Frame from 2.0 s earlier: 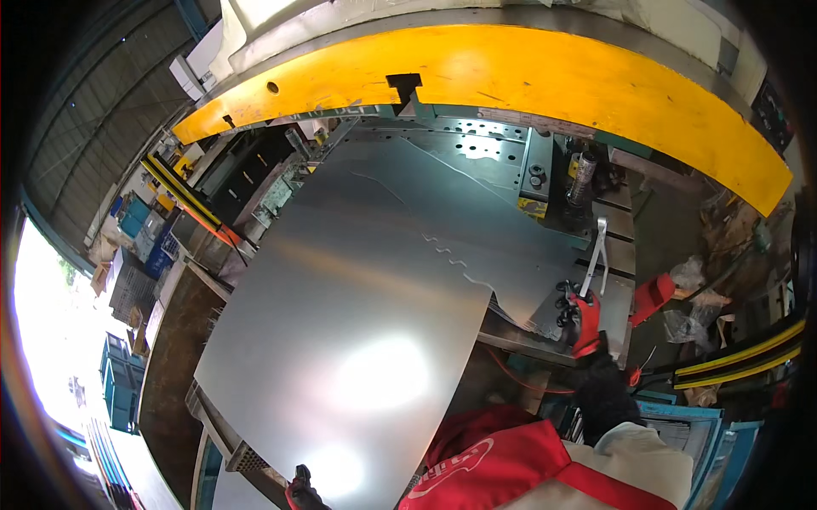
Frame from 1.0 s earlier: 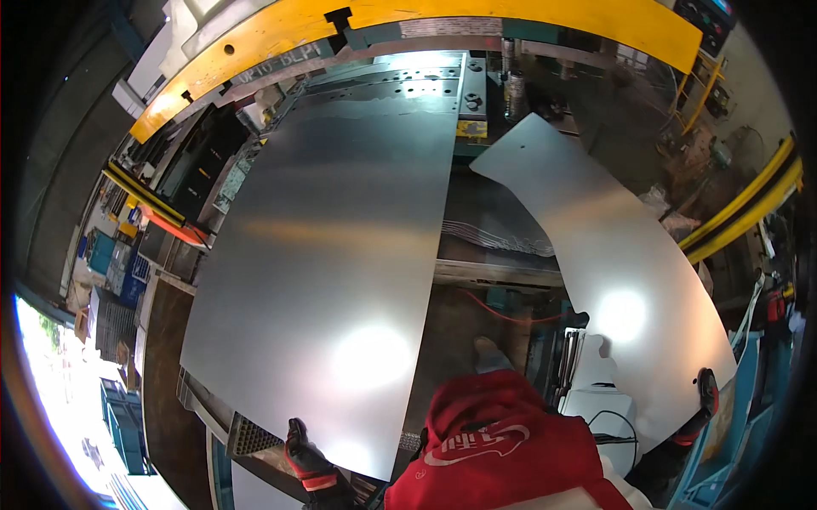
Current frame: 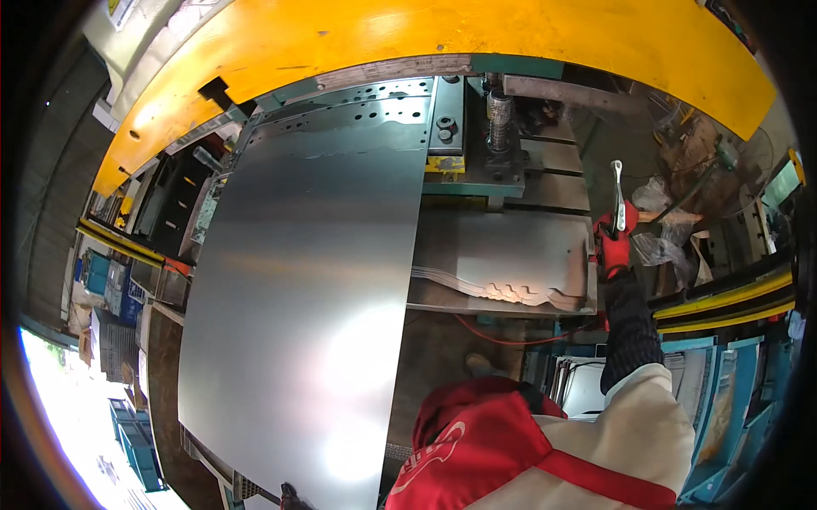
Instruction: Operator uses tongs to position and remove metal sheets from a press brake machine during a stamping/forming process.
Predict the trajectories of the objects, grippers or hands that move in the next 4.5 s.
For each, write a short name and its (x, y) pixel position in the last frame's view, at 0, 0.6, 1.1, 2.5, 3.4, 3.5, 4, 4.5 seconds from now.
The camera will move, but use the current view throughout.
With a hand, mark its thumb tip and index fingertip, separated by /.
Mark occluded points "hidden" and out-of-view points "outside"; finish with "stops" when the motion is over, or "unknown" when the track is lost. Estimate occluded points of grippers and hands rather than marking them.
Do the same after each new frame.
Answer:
large steel sheet: (313, 287) (277, 314) (276, 302) (282, 259) (280, 250) (280, 250) (287, 281) (295, 257)
metal tongs: (618, 198) (409, 252) (432, 204) (438, 207) (516, 317) (514, 311) (511, 315) (465, 251)
left hand: (286, 486)/(292, 479) (288, 489)/(296, 482) (306, 457)/(307, 451) (298, 372)/(298, 359) (283, 368)/(293, 354) (286, 367)/(295, 353) (300, 369)/(301, 359) (307, 369)/(312, 356)
right hand: (607, 229)/(609, 226) (397, 334)/(403, 325) (432, 255)/(426, 251) (425, 255)/(426, 253) (492, 350)/(491, 343) (492, 346)/(491, 339) (494, 348)/(489, 342) (453, 301)/(451, 296)

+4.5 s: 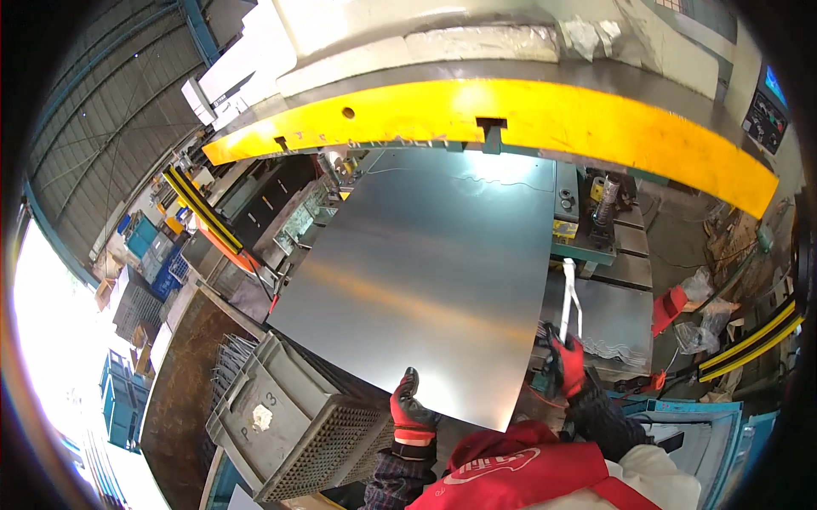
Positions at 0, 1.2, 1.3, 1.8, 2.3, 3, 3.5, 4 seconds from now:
large steel sheet: (428, 274) (410, 308) (410, 307) (413, 304) (410, 302) (407, 305) (424, 298) (426, 304)
metal tongs: (571, 300) (602, 246) (609, 245) (569, 250) (608, 261) (613, 255) (687, 326) (748, 415)
notched steel blank: (466, 168) (466, 168) (466, 168) (503, 190) (512, 212) (554, 240) (657, 360) (667, 377)
left hand: (408, 381)/(415, 370) (377, 416)/(381, 406) (378, 416)/(382, 406) (379, 409)/(383, 404) (378, 409)/(382, 406) (378, 406)/(381, 398) (380, 401)/(388, 390) (374, 397)/(385, 391)
right hand: (553, 341)/(551, 337) (597, 294)/(596, 285) (603, 298)/(602, 289) (592, 289)/(598, 277) (596, 288)/(587, 287) (615, 324)/(608, 316) (679, 485)/(678, 475) (691, 489)/(683, 482)

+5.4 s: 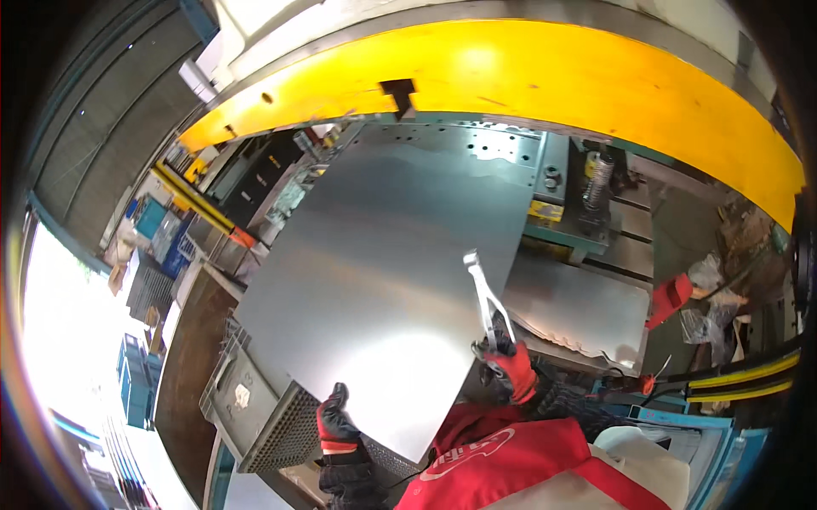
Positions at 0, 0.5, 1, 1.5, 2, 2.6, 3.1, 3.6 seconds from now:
large steel sheet: (389, 274) (390, 249) (401, 220) (402, 206) (406, 202) (392, 240) (408, 220) (393, 262)
metal tongs: (486, 296) (546, 250) (525, 237) (568, 256) (589, 375) (579, 366) (543, 272) (542, 284)
left hand: (334, 399)/(339, 390) (389, 361)/(388, 346) (410, 293)/(414, 285) (417, 281)/(425, 275) (425, 284)/(428, 275) (426, 285)/(431, 275) (414, 280)/(421, 273) (384, 337)/(391, 331)
right hand: (482, 357)/(486, 344) (527, 294)/(523, 292) (511, 284)/(513, 281) (542, 296)/(541, 284) (557, 396)/(564, 392) (553, 387)/(553, 377) (521, 315)/(524, 305) (527, 329)/(530, 326)

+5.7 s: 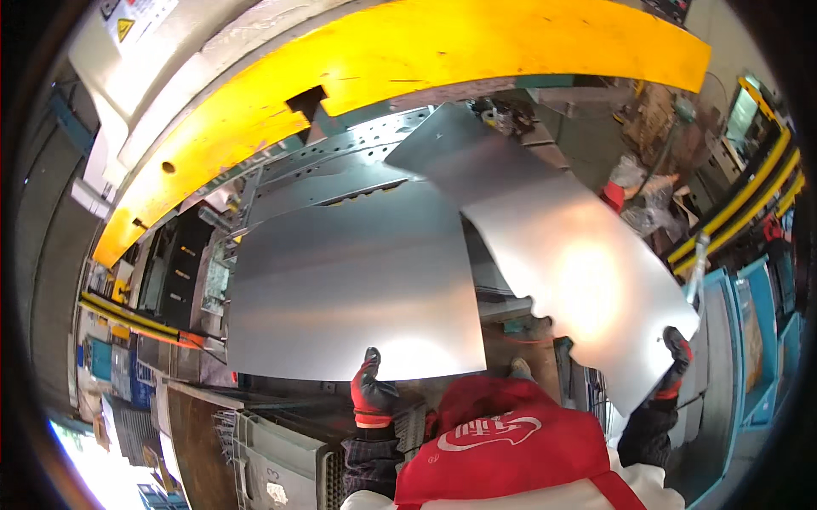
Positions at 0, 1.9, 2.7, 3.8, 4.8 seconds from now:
large steel sheet: (357, 280) (335, 253) (313, 208) (319, 200) (319, 200)
metal tongs: (698, 268) (580, 276) (584, 302) (592, 305) (571, 303)
notched steel blank: (555, 242) (473, 259) stops
left hand: (373, 365)/(376, 353) (382, 328)/(375, 315) (383, 225)/(389, 223) (445, 345)/(449, 334) (441, 369)/(439, 367)
right hand: (671, 346)/(667, 336) (574, 303)/(576, 303) (573, 329)/(577, 332) (583, 341)/(581, 342) (559, 334)/(542, 334)

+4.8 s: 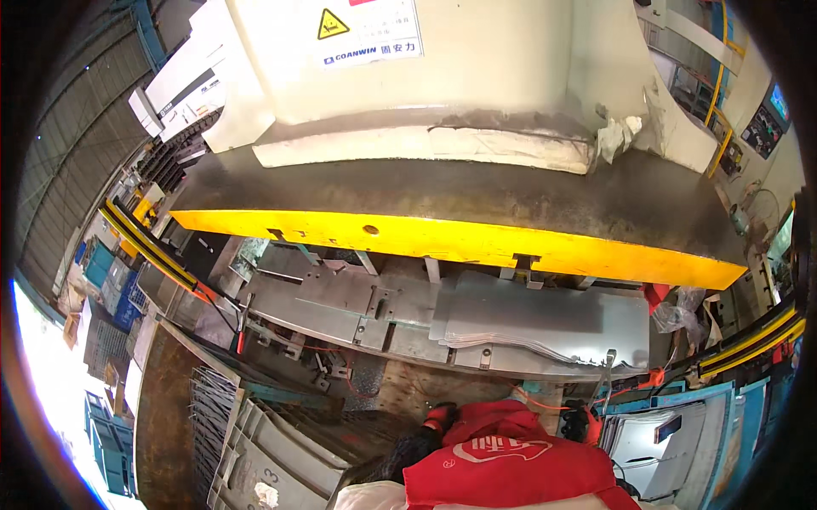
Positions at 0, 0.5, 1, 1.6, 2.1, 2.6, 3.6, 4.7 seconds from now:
large steel sheet: (429, 218) (429, 218) (439, 254) (424, 257) (356, 259) (356, 259) (356, 259) (430, 266)
metal tongs: (605, 380) (613, 367) (621, 354) (559, 236) (595, 334) (637, 338) (653, 397) (592, 272)
notched steel blank: hidden (452, 187) (452, 187) (449, 191) (454, 256) (510, 309) (583, 321) (551, 314)
left hand: (456, 411)/(454, 407) (460, 279)/(477, 277) (452, 300)/(453, 286) (459, 316)/(458, 294) (478, 332)/(493, 326) (480, 373)/(496, 371) (547, 354)/(550, 348) (463, 319)/(479, 316)
right hand: (587, 406)/(572, 402) (581, 436)/(577, 428) (604, 397)/(606, 394) (573, 283)/(576, 281) (599, 396)/(589, 386) (606, 393)/(605, 384) (639, 424)/(632, 419) (595, 326)/(590, 318)

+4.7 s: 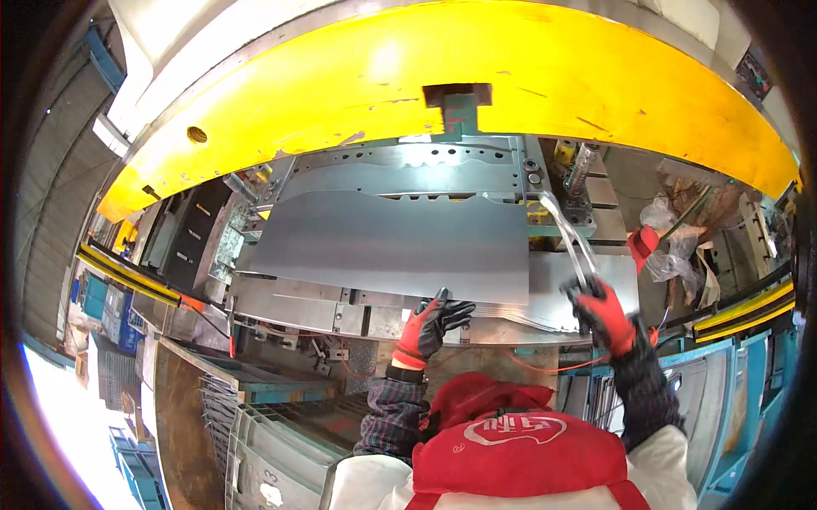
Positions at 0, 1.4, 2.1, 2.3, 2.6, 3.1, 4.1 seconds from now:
large steel sheet: (393, 246) (386, 250) (382, 197) (386, 172) (396, 175) (396, 177) (389, 158)
metal tongs: (569, 240) (492, 349) (558, 327) (564, 328) (569, 332) (536, 224) (546, 209)
left hand: (432, 300)/(449, 294) (396, 328)/(410, 315) (394, 222)/(399, 212) (394, 193)/(399, 188) (412, 191)/(417, 187) (394, 224)/(397, 220) (434, 209)/(404, 191)
right hand: (576, 300)/(571, 290) (561, 384)/(549, 383) (578, 382)/(569, 377) (577, 384)/(570, 377) (579, 390)/(572, 383) (549, 280)/(544, 267) (588, 288)/(563, 282)

